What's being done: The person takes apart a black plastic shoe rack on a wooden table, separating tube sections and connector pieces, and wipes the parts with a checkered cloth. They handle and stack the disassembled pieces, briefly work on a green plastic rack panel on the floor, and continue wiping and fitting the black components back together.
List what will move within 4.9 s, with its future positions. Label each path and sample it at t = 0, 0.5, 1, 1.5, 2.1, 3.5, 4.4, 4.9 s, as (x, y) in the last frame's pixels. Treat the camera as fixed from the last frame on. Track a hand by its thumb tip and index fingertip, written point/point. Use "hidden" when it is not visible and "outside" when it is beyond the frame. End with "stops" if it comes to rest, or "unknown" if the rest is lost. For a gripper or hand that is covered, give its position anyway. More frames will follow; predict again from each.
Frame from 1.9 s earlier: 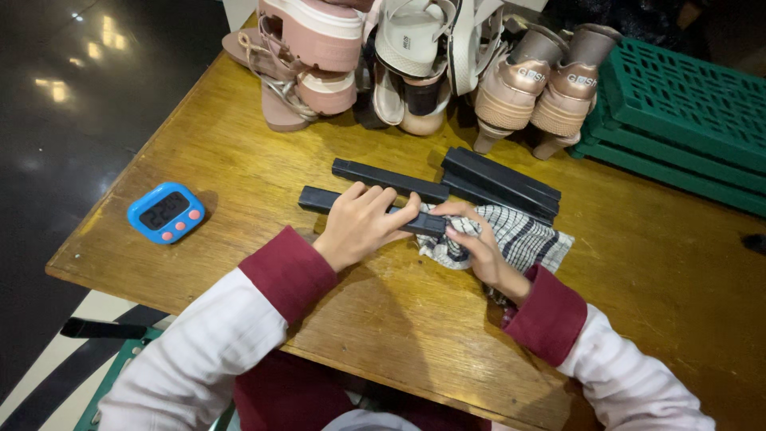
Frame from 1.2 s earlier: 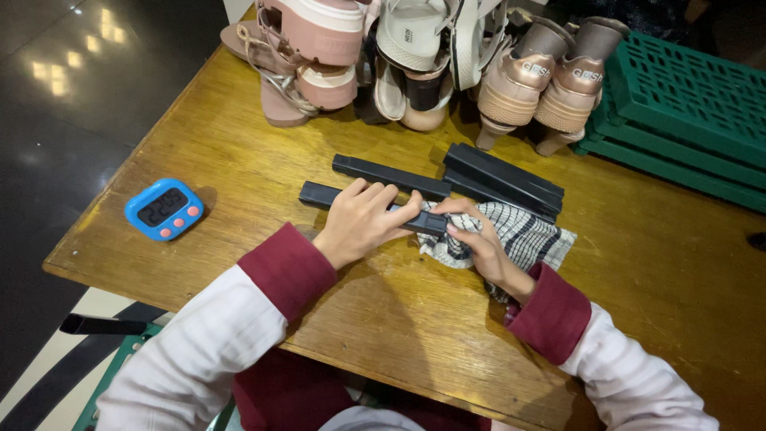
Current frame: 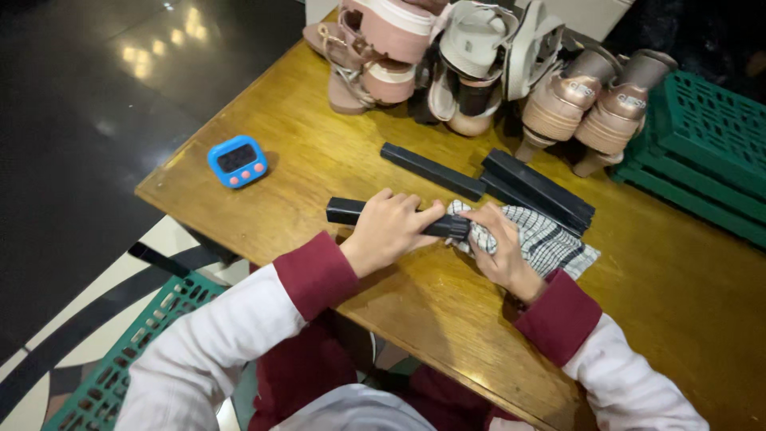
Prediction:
black plastic tube: (397, 219) (386, 232) (387, 234) (385, 246) (357, 253) outside (130, 370) (128, 354)
black and white checkered cloth: (535, 243) (531, 236) (537, 229) (525, 232) (499, 196) stops
green lattice rack panel with black legs: (129, 357) (129, 357) (129, 357) (129, 357) (129, 357) outside outside (86, 364)
left hand: (438, 239)/(436, 207) (422, 255)/(424, 222) (426, 257)/(423, 222) (410, 261)/(423, 227) (340, 265)/(327, 237) outside (156, 406)/(123, 408) (154, 377)/(122, 363)
right hand: (468, 231)/(464, 213) (457, 247)/(454, 235) (460, 234)/(459, 211) (425, 275)/(417, 256) (388, 265)/(376, 238) outside (136, 385)/(112, 367) (127, 360)/(120, 332)

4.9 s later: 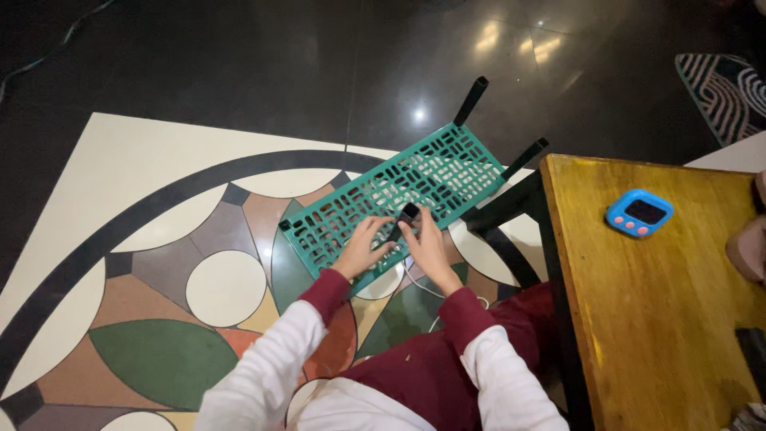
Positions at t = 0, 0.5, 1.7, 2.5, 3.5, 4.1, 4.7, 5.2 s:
black plastic tube: (403, 223) (358, 258) (322, 296) (382, 267) (390, 258) (416, 273) (475, 329) hidden
black plastic tube: (755, 362) (755, 362) (755, 362) (755, 362) (755, 362) (755, 362) (755, 362) outside
green lattice rack panel with black legs: (395, 206) (392, 213) (386, 206) (414, 186) (411, 184) (419, 180) stops
left hand: (391, 246)/(391, 221) (358, 269)/(360, 246) (332, 303)/(330, 279) (387, 278)/(387, 252) (382, 270)/(385, 251) (414, 274)/(418, 255) (642, 388)/(682, 383) outside
right hand: (401, 225)/(414, 208) (358, 261)/(359, 239) (333, 303)/(333, 277) (387, 276)/(389, 249) (380, 270)/(390, 237) (414, 262)/(418, 263) (640, 380)/(648, 383) outside

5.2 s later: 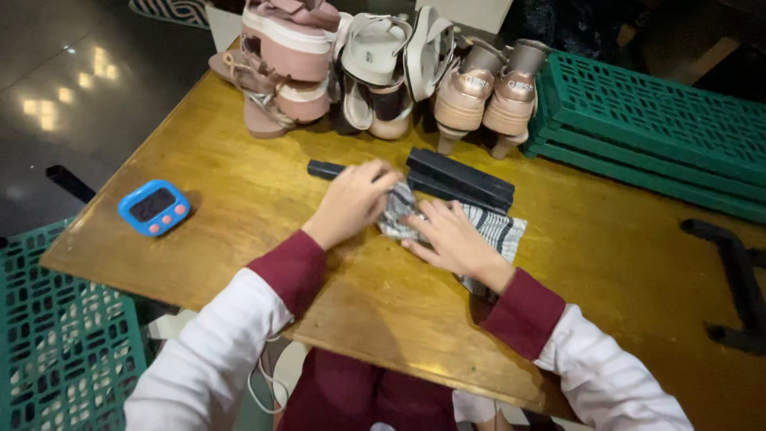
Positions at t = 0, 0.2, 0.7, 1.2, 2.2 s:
black plastic tube: (357, 177) (361, 184) (358, 186) (441, 219) (415, 208)
black and white checkered cloth: (461, 230) (434, 235) (436, 234) (480, 243) (428, 236)
left hand: (381, 199)/(398, 178) (360, 179)/(368, 159) (343, 191)/(346, 169) (404, 223)/(403, 199) (356, 245)/(348, 221)
right hand: (403, 246)/(403, 220) (410, 256)/(404, 232) (378, 241)/(372, 206) (420, 261)/(425, 221) (358, 236)/(370, 202)

